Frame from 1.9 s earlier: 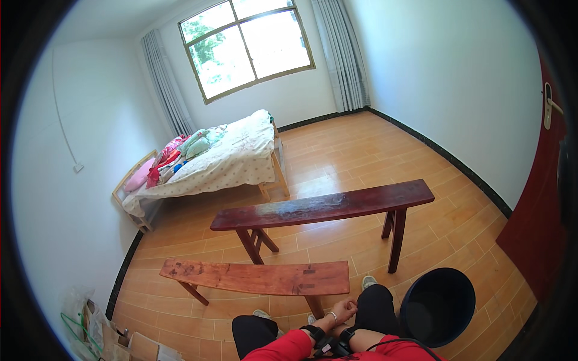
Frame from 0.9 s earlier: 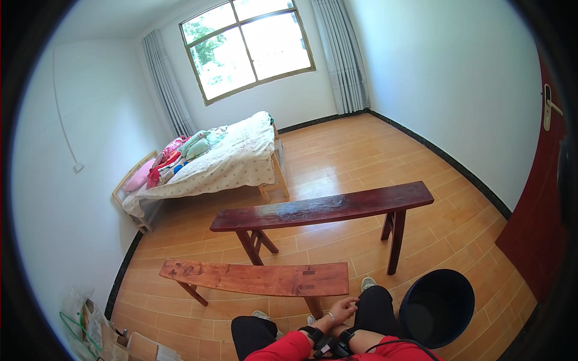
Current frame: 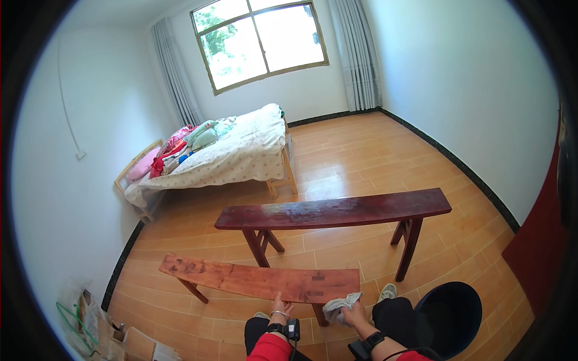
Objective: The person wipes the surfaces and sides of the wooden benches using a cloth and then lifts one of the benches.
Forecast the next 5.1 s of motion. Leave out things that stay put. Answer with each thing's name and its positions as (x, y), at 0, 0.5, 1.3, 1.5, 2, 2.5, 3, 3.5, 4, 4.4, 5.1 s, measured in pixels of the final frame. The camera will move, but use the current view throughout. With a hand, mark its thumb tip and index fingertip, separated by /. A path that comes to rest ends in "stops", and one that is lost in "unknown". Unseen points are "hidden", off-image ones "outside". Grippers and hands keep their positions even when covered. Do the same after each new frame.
light grey cloth: (339, 309) (341, 310) (365, 281) (387, 246) (364, 269) (308, 293) (383, 271) (309, 294) (313, 296) (276, 297) (233, 298)
light reddish-brown wooden bench: (253, 281) (251, 279) (269, 276) (270, 279) (269, 282) (274, 297) (272, 301) stops
left hand: (277, 292)/(284, 295) (286, 295)/(293, 297) (314, 293)/(317, 297) (286, 290)/(293, 296) (277, 295)/(282, 295) (287, 310)/(292, 308) (286, 312)/(292, 312) (292, 309)/(292, 308) (330, 304)/(316, 288) (281, 297)/(269, 284) (247, 297)/(234, 290)
right hand: (341, 308)/(348, 303) (344, 307)/(349, 302) (384, 272)/(389, 262) (383, 254)/(388, 241) (349, 287)/(346, 275) (312, 318)/(300, 310) (379, 286)/(379, 280) (303, 314)/(303, 306) (356, 282)/(361, 273) (359, 278)/(361, 272) (360, 281)/(363, 269)

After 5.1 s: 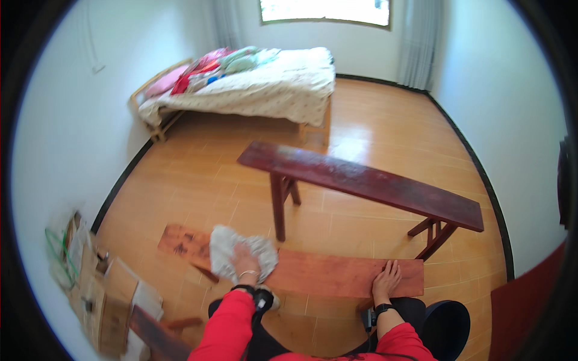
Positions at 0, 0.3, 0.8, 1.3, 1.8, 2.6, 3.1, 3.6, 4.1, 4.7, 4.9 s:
light grey cloth: (242, 254) (318, 272) (248, 251) (180, 235) (168, 240) (220, 257) (280, 271) (309, 282) (281, 258) (345, 277) (293, 255)
left hand: (259, 256)/(245, 244) (337, 284)/(329, 264) (251, 248)/(244, 234) (177, 239)/(165, 233) (161, 239)/(154, 243) (222, 256)/(213, 267) (286, 268)/(278, 284) (306, 267)/(304, 267) (287, 258)/(273, 242) (355, 275)/(355, 256) (299, 250)/(290, 235)

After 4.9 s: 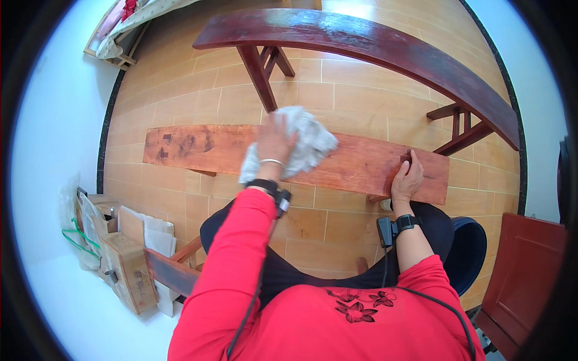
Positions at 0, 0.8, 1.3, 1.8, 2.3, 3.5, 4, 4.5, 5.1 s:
light grey cloth: (291, 142) (246, 142) (396, 179) (349, 141) (198, 148) (339, 196) (317, 184) (402, 139) (445, 181)
left hand: (297, 134)/(284, 116) (246, 140)/(232, 131) (414, 193)/(420, 173) (349, 130)/(343, 115) (198, 150)/(184, 164) (320, 177)/(333, 174) (304, 152)/(320, 159) (400, 143)/(390, 135) (437, 186)/(446, 172)
right hand: (408, 163)/(415, 152) (404, 159)/(413, 151) (466, 163)/(458, 153) (448, 145)/(444, 140) (415, 138)/(417, 134) (409, 142)/(406, 140) (410, 146)/(406, 145) (403, 147)/(400, 146) (436, 144)/(434, 143)

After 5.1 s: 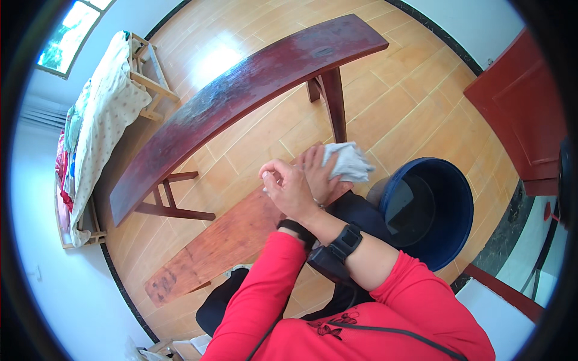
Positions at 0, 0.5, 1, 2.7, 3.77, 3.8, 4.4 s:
light grey cloth: (345, 162) (194, 235) (176, 268) (187, 281) (181, 257) (181, 255) (225, 207)
left hand: (341, 175)/(337, 155) (196, 231)/(184, 231) (182, 284)/(189, 291) (174, 288)/(181, 277) (171, 252)/(177, 246) (171, 251)/(177, 244) (223, 228)/(212, 218)
right hand: (269, 172)/(267, 172) (266, 170)/(263, 172) (275, 165)/(270, 167) (251, 171)/(250, 171) (240, 185)/(242, 179) (240, 186)/(242, 179) (233, 191)/(228, 188)

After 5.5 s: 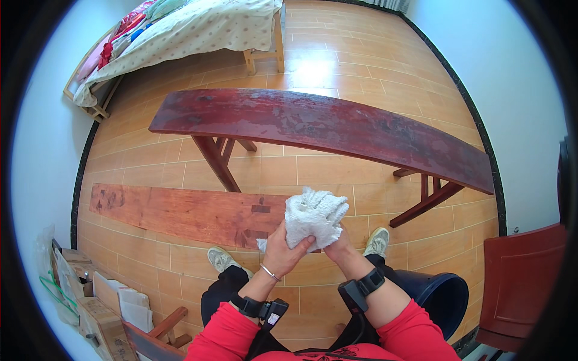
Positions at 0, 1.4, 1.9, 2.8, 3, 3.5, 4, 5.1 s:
light grey cloth: (314, 218) (296, 225) (339, 220) (345, 215) (334, 209) (325, 260) (322, 265) (371, 214)
light reddish-brown wooden bench: (186, 214) (186, 214) (186, 214) (186, 214) (186, 214) (186, 214) (186, 214) (210, 208)
left hand: (313, 236)/(301, 218) (259, 225)/(252, 215) (248, 221)/(238, 211) (258, 233)/(247, 222) (258, 233)/(248, 221) (256, 230)/(246, 219) (253, 228)/(245, 220) (216, 223)/(229, 219)
right hand: (327, 210)/(310, 207) (293, 237)/(290, 220) (345, 198)/(341, 193) (348, 206)/(344, 204) (338, 209)/(333, 207) (327, 235)/(318, 240) (324, 235)/(315, 237) (384, 201)/(380, 193)

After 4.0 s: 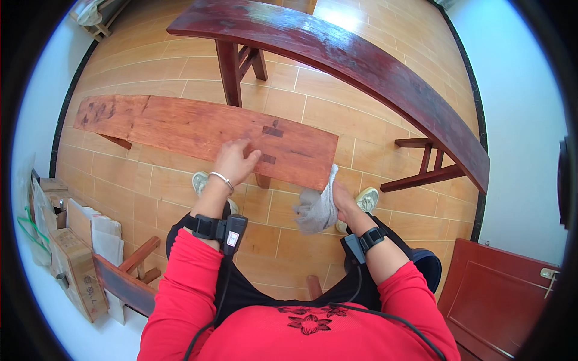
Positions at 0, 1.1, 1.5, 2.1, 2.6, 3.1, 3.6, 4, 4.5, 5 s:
light grey cloth: (317, 207) (377, 167) (400, 175) (296, 175) (360, 171) (118, 271) (152, 336) (143, 313) (143, 301) (161, 299)
light reddish-brown wooden bench: (188, 125) (205, 129) (250, 157) (243, 137) stops
left hand: (256, 151)/(248, 142) (212, 143)/(226, 142) (301, 184)/(308, 188) (218, 213)/(228, 208) (146, 273)/(145, 269) (149, 302)/(157, 284) (140, 334)/(130, 319) (128, 310)/(130, 294) (146, 304)/(141, 298) (162, 292)/(149, 293)
right hand: (326, 175)/(314, 177) (393, 157)/(389, 149) (397, 163)/(402, 152) (266, 193)/(260, 176) (353, 181)/(355, 170) (152, 284)/(126, 276) (196, 306)/(178, 298) (239, 255)/(235, 245) (243, 250)/(240, 240) (247, 246)/(245, 237)

